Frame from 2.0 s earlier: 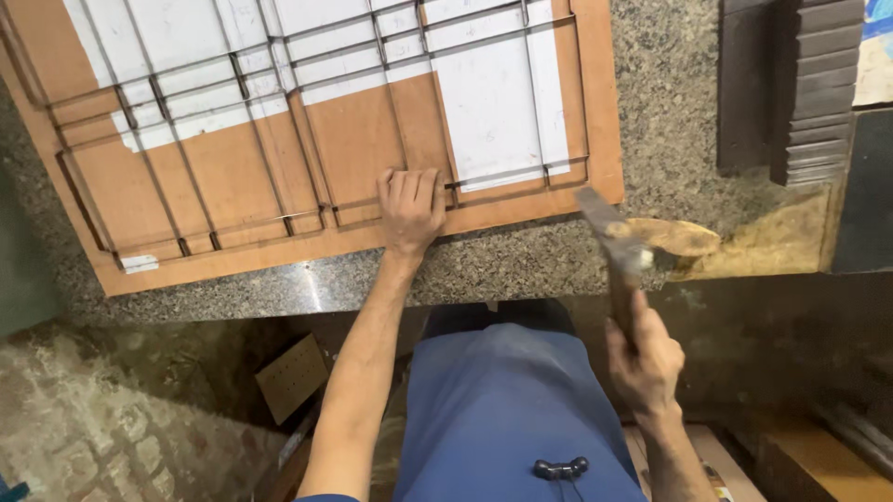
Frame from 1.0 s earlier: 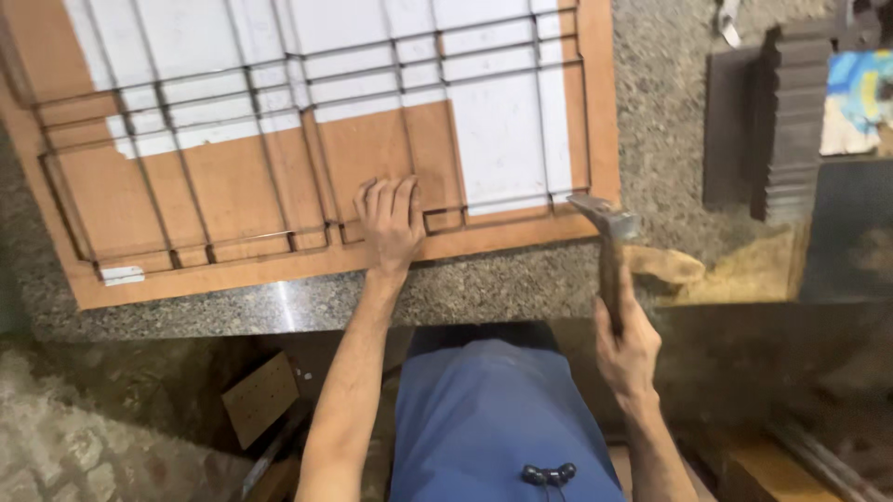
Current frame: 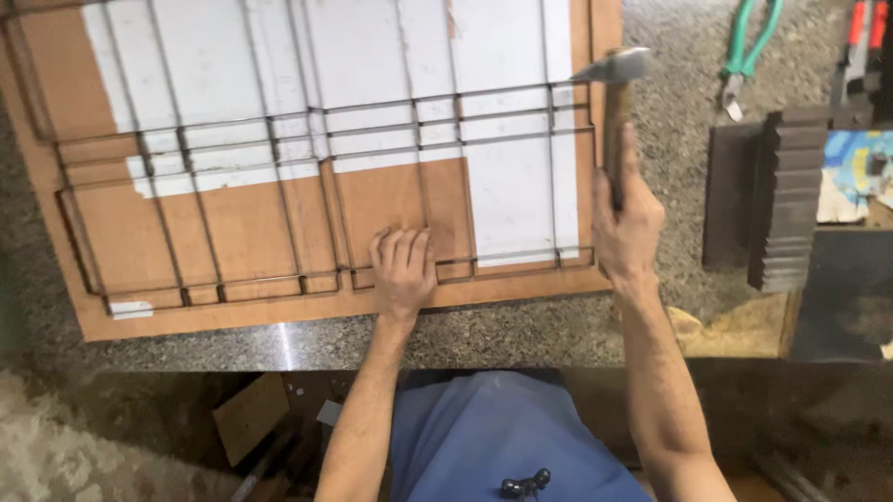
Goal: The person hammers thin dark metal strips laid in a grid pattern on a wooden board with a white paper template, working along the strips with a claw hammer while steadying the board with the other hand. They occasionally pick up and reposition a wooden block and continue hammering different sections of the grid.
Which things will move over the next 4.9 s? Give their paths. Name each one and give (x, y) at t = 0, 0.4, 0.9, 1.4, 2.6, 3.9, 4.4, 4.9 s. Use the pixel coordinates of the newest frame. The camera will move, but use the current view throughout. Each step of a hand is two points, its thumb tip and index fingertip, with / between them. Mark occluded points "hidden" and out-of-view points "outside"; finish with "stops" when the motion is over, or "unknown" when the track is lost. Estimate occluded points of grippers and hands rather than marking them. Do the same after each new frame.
wooden-handled steel hammer: (615, 114) outside outside (617, 256) (533, 176) outside outside outside
left hand: (429, 245)/(424, 231) (430, 244)/(425, 232) (429, 242)/(425, 229) (427, 237)/(423, 224) (412, 309)/(402, 274) (400, 309)/(398, 279) (405, 309)/(401, 282) (399, 305)/(401, 276)
right hand: (599, 172)/(632, 125) (600, 17)/outside outside (606, 300)/(637, 264) (516, 228)/(546, 191) (517, 39)/outside outside outside

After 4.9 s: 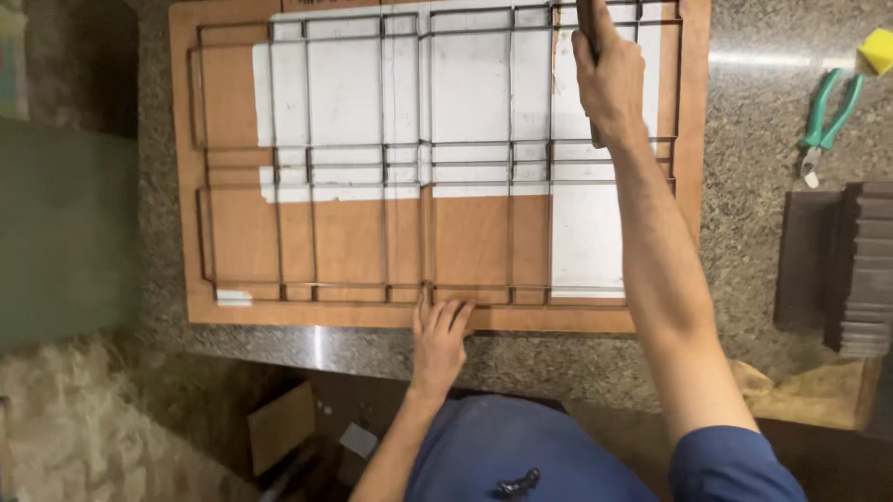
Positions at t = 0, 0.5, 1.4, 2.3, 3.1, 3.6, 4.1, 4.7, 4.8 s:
wooden-handled steel hammer: (587, 17) (613, 304) (589, 288) (593, 100) (581, 46) (557, 363) (497, 359) (491, 219) (520, 227)
left hand: (462, 329)/(468, 302) (395, 285)/(390, 267) (400, 285)/(400, 275) (390, 288)/(389, 280) (390, 287)/(388, 277) (400, 287)/(399, 278) (402, 285)/(401, 275) (354, 276)/(350, 265) (353, 277)/(349, 267)
right hand: (582, 39)/outside (587, 346)/(625, 317) (558, 330)/(597, 305) (573, 154)/(606, 112) (568, 99)/(593, 48) (534, 399)/(568, 376) (483, 393)/(506, 368) (485, 259)/(501, 225) (505, 262)/(527, 228)

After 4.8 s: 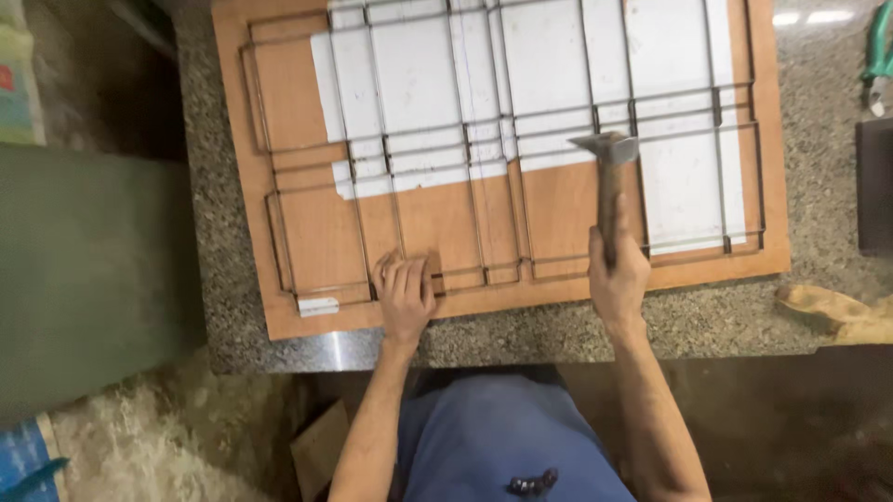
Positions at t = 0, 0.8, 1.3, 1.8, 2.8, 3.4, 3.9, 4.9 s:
wooden-handled steel hammer: (610, 188) (570, 133) outside outside (564, 333) (553, 259) (533, 159) outside
left hand: (425, 270)/(422, 259) (425, 275)/(422, 263) (425, 276)/(420, 264) (425, 277)/(420, 264) (443, 266)/(442, 250) (392, 255)/(389, 240) (256, 209)/(243, 196) (255, 177)/(251, 169)
right hand: (594, 227)/(622, 187) (568, 184)/(587, 136) (568, 49)/outside (575, 15)/outside (545, 371)/(580, 344) (534, 304)/(565, 274) (517, 203)/(538, 158) (515, 20)/outside

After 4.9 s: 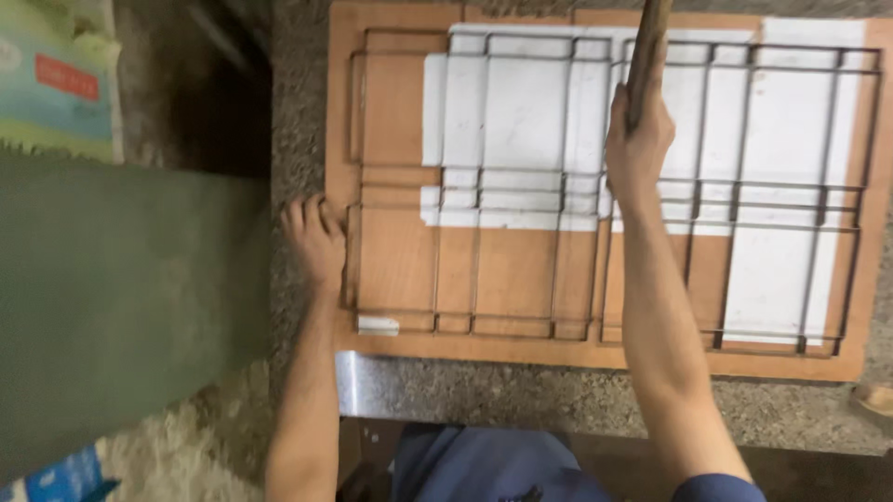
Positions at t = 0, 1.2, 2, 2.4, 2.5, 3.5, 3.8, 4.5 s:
wooden-handled steel hammer: (647, 42) (549, 415) (581, 251) (563, 221) (550, 234) (599, 48) (588, 17) (577, 279)
left hand: (324, 207)/(321, 197) (338, 193)/(335, 184) (339, 197)/(331, 183) (334, 197)/(328, 187) (333, 200)/(327, 188) (338, 202)/(330, 191) stops
right hand: (620, 87)/(649, 40) (519, 432)/(541, 409) (553, 287)/(587, 257) (545, 269)/(570, 239) (531, 274)/(557, 244) (586, 107)/(618, 56) (576, 74)/(598, 31) (558, 326)/(590, 286)

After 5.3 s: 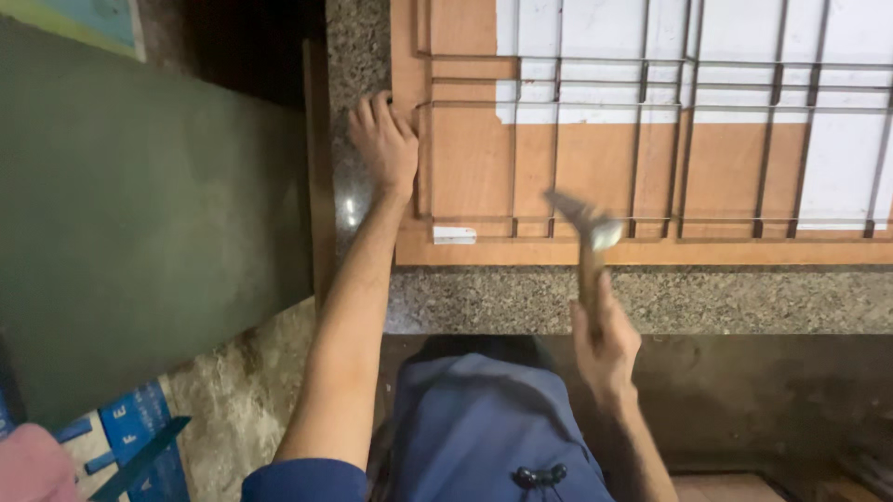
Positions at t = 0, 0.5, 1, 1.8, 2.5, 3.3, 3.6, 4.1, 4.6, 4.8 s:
wooden-handled steel hammer: (592, 262) (599, 125) outside outside (603, 313) (534, 282) (536, 163) (589, 140) (505, 116) (499, 115)
left hand: (395, 105)/(389, 90) (394, 111)/(387, 96) (393, 117)/(385, 103) (392, 116)/(381, 101) (414, 133)/(407, 105) (419, 103)/(405, 68) (416, 82)/(405, 49) (414, 89)/(401, 60) stops
right hand: (576, 302)/(606, 268) (573, 178)/(608, 135) (599, 47)/outside (607, 64)/outside (581, 350)/(614, 320) (532, 324)/(546, 284) (523, 211)/(546, 166) (568, 191)/(600, 145) (512, 174)/(521, 121) (506, 169)/(513, 116)

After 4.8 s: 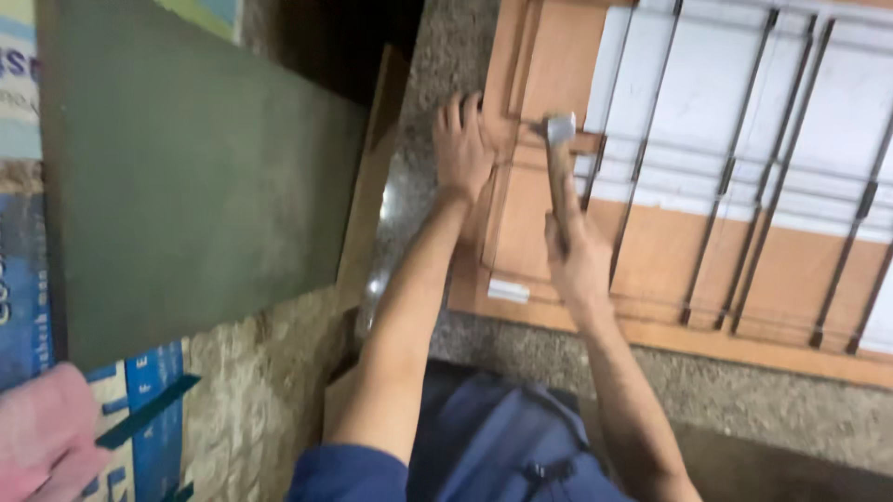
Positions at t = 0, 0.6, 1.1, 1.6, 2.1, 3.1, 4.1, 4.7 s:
wooden-handled steel hammer: (560, 170) outside outside (659, 32) (704, 405) (795, 391) (831, 360) (862, 361)
left hand: (480, 120)/(476, 93) (477, 123)/(473, 96) (478, 123)/(472, 96) (479, 114)/(475, 88) (474, 105)/(463, 77) (776, 402)/(790, 386) (815, 374)/(826, 352) (844, 367)/(851, 347)
right hand: (553, 222)/(574, 176) (605, 65)/(640, 4) (654, 44)/outside (632, 122)/(678, 63) (662, 430)/(730, 430) (870, 428)/outside outside outside

